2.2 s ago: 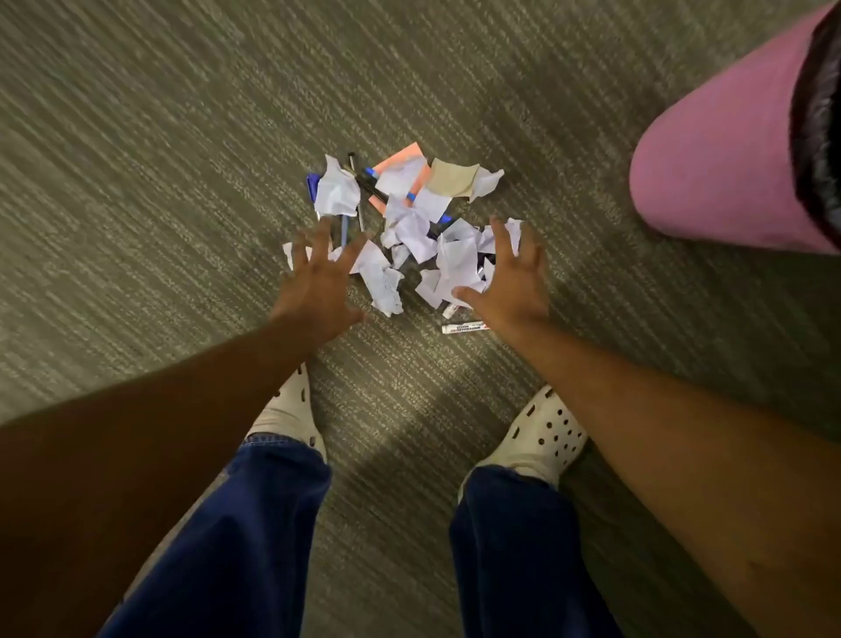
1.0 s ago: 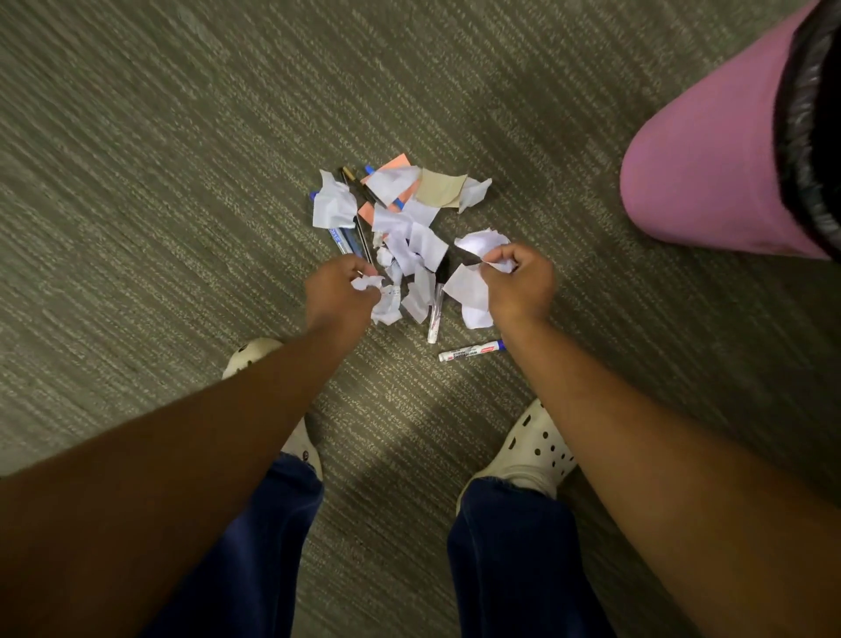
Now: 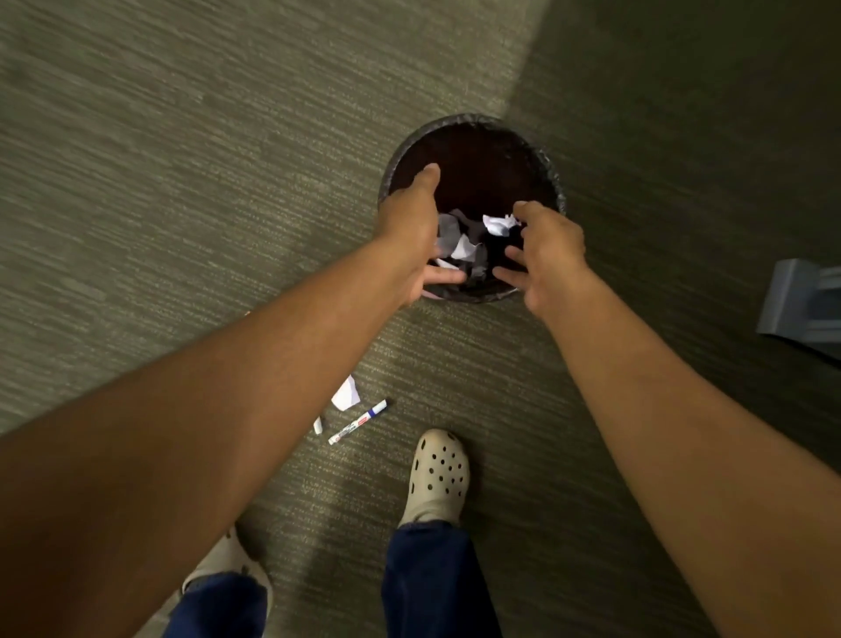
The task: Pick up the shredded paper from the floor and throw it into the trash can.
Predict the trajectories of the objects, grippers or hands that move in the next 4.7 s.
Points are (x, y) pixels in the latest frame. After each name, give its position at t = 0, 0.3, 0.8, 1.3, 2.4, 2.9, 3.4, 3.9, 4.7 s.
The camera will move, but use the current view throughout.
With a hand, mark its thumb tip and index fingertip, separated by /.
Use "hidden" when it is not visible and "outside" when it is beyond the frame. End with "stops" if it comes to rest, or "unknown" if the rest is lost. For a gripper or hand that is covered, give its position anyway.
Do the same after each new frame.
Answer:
bunch of white paper scraps: hidden (338, 383) (338, 383) (314, 430) (268, 424) (273, 393) (320, 336) (422, 230) hidden
bunch of white paper scraps: (275, 369) (275, 369) (275, 369) (275, 369) (275, 377) (314, 361) (404, 306) (462, 247) hidden
left hand: (435, 171)/(434, 193) (317, 292)/(326, 293) (270, 471)/(268, 462) (291, 400)/(318, 422) (240, 401)/(245, 418) (234, 357)/(253, 364) (297, 296)/(299, 324) (363, 190)/(429, 236) (227, 422)/(214, 384)
right hand: (513, 209)/(513, 208) (390, 332)/(386, 327) (336, 400)/(313, 361) (287, 435)/(287, 421) (290, 391)/(284, 391) (305, 387)/(305, 388) (404, 287)/(390, 302) (526, 224)/(501, 234) (286, 398)/(258, 374)

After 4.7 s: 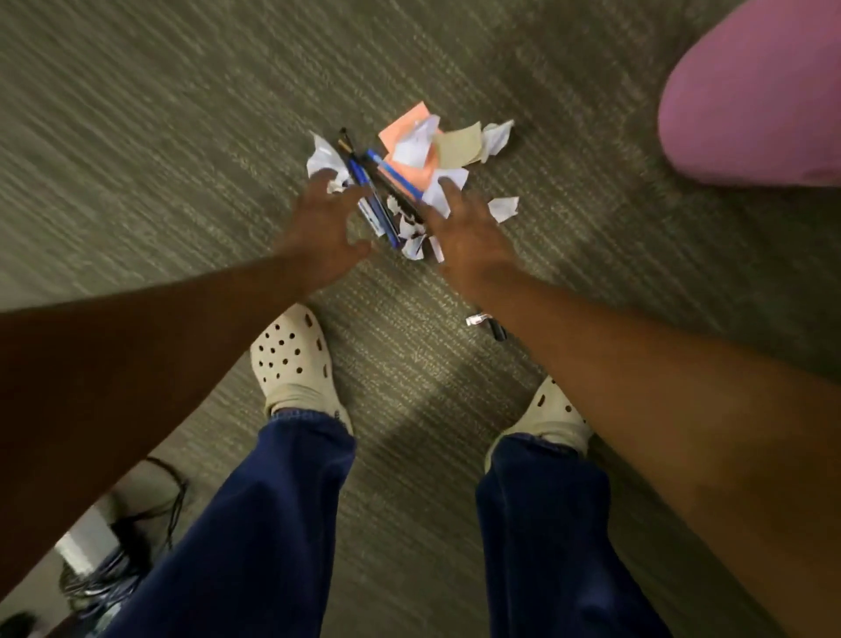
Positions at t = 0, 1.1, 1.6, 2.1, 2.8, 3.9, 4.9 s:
crumpled white paper scrap: (326, 160) (322, 248) (333, 252) (690, 71) hidden hidden hidden
bunch of white paper scraps: (443, 189) (396, 212) (407, 244) outside hidden hidden hidden
yellow and white paper scraps: (453, 145) (453, 145) (453, 145) (453, 145) (453, 145) (456, 148) outside
crumpled white paper scrap: (495, 137) (495, 137) (495, 137) (495, 137) hidden (493, 142) outside
left hand: (369, 248)/(362, 190) (329, 254)/(324, 233) (356, 253)/(351, 253) (601, 93)/(648, 60) outside (434, 148)/(446, 110) outside
right hand: (447, 244)/(420, 197) (422, 245)/(381, 186) (416, 250)/(422, 247) (780, 97)/(811, 110) outside (498, 172)/(509, 99) outside

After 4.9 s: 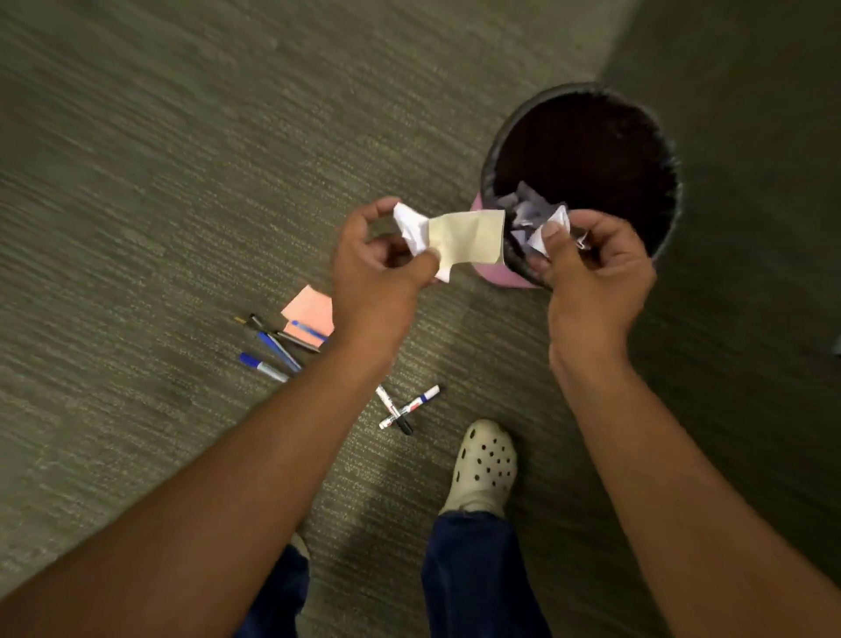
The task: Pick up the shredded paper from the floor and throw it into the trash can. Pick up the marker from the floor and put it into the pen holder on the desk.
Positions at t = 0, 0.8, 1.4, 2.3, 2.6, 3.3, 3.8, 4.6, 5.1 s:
yellow and white paper scraps: (453, 238) (513, 211) hidden hidden hidden hidden hidden hidden hidden
white marker with blue labeled cap: (410, 406) (410, 406) (410, 406) (410, 396) (370, 385) (343, 381) (422, 311) hidden hidden
white marker with black cap: (393, 409) (393, 409) (383, 400) (293, 381) (267, 369) (266, 351) (333, 273) hidden hidden
white marker with blue cap: (265, 368) (265, 368) (265, 368) (265, 368) (265, 368) (277, 368) (368, 301) hidden hidden
left hand: (433, 260)/(399, 210) (291, 374)/(306, 370) (308, 429)/(315, 420) (297, 404)/(296, 402) (275, 385)/(272, 391) (283, 369)/(288, 379) (379, 308)/(383, 304) unknown
right hand: (552, 228)/(562, 225) (492, 363)/(488, 347) (381, 417)/(394, 402) (401, 392)/(437, 376) (365, 382)/(366, 380) (336, 381)/(332, 380) (417, 296)/(412, 286) unknown

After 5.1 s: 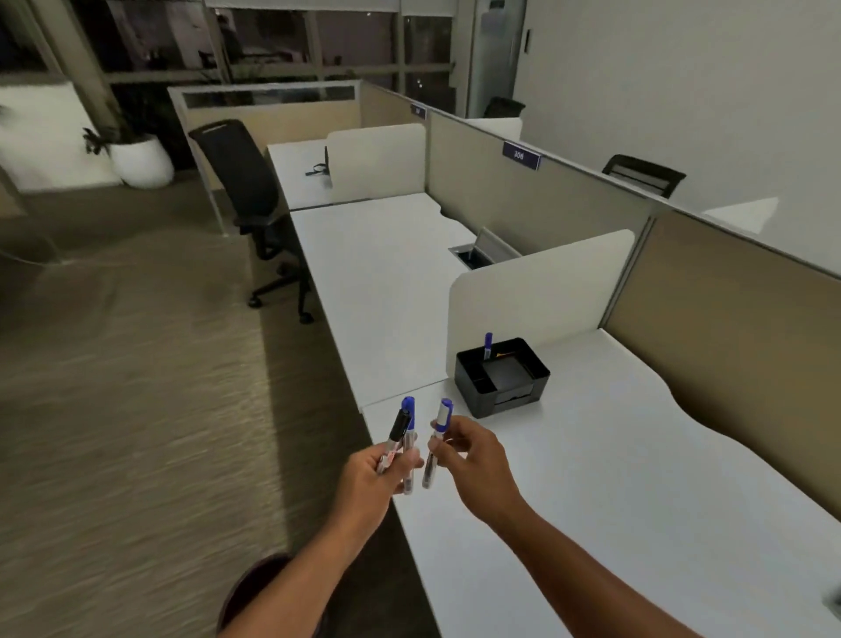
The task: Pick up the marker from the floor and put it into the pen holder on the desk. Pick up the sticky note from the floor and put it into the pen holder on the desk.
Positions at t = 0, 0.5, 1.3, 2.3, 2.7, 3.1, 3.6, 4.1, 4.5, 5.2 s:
white marker with blue labeled cap: (436, 442) (471, 400) (465, 336) (479, 353) stops
white marker with black cap: (393, 441) (428, 384) (411, 375) (434, 376) (425, 373) (423, 367) (448, 371) (477, 338) (470, 353) (485, 354)
white marker with blue cap: (409, 443) (438, 391) (421, 384) (454, 376) (474, 332) (462, 354) stops
left hand: (415, 448)/(420, 447) (444, 392)/(444, 400) (425, 386)/(426, 385) (451, 383)/(445, 384) (425, 378)/(429, 391) (424, 375)/(427, 379) (446, 389)/(440, 375) (432, 394)/(425, 375) (426, 397)/(421, 377) (415, 411)/(404, 386)
right hand: (432, 437)/(432, 430) (469, 395)/(487, 357) (469, 328)/(463, 321) (452, 367)/(455, 353) (477, 327)/(476, 314) (471, 347)/(463, 342) (450, 363)/(453, 346) (479, 333)/(479, 321) (470, 354)/(467, 345) (431, 396)/(434, 368)

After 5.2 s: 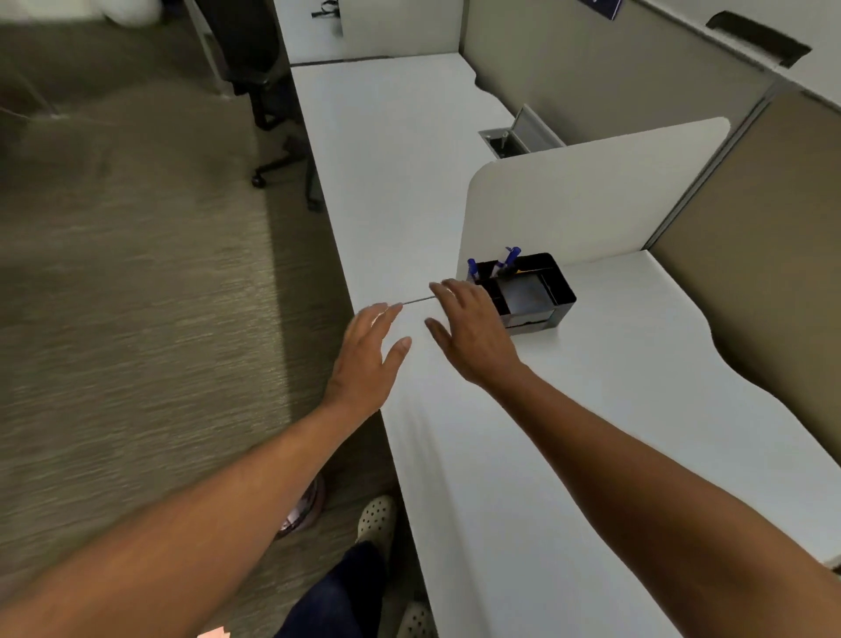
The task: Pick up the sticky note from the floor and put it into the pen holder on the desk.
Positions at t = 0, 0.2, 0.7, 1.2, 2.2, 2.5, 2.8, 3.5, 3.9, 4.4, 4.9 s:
orange sticky note: (213, 633) (213, 633) (213, 633) (213, 633) (213, 633) (213, 633) outside (189, 636) outside (109, 618) (370, 437)
orange sticky note: hidden outside outside outside outside outside outside outside outside (73, 634) (325, 429)
left hand: (407, 335)/(397, 303) (316, 382)/(298, 341) outside outside outside outside outside outside outside outside/(65, 637) (310, 440)/(319, 436)
right hand: (429, 318)/(437, 284) (336, 363)/(341, 324) outside outside outside outside outside/(206, 632) outside outside (86, 622)/(74, 618) (380, 422)/(389, 421)

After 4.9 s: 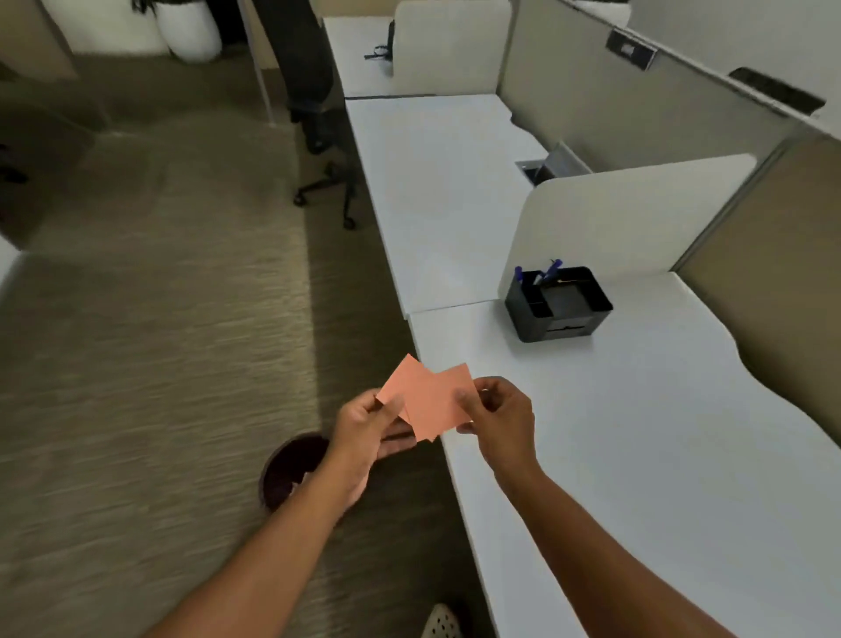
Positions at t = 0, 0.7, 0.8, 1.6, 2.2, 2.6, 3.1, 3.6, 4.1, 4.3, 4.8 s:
orange sticky note: (449, 399) (566, 291) (580, 268) (582, 251) (573, 268) (573, 268) (573, 268) hidden hidden hidden hidden
orange sticky note: (409, 391) (491, 341) (485, 344) (507, 351) (514, 360) (532, 350) (593, 258) (572, 274) stops
left hand: (398, 397)/(402, 397) (480, 333)/(482, 335) (474, 334)/(477, 336) (500, 332)/(500, 341) (505, 345)/(508, 349) (524, 335)/(521, 334) (516, 324)/(518, 320) (505, 335)/(512, 331) (507, 323)/(510, 321) (515, 311)/(515, 309) (472, 330)/(461, 304)
right hand: (462, 383)/(468, 384) (595, 306)/(590, 300) (612, 286)/(605, 271) (605, 253)/(589, 249) (604, 257)/(601, 250) (541, 320)/(529, 311) (616, 249)/(606, 245) (589, 262)/(579, 263) (579, 257)/(575, 248) (566, 275)/(564, 262) (489, 327)/(503, 291)

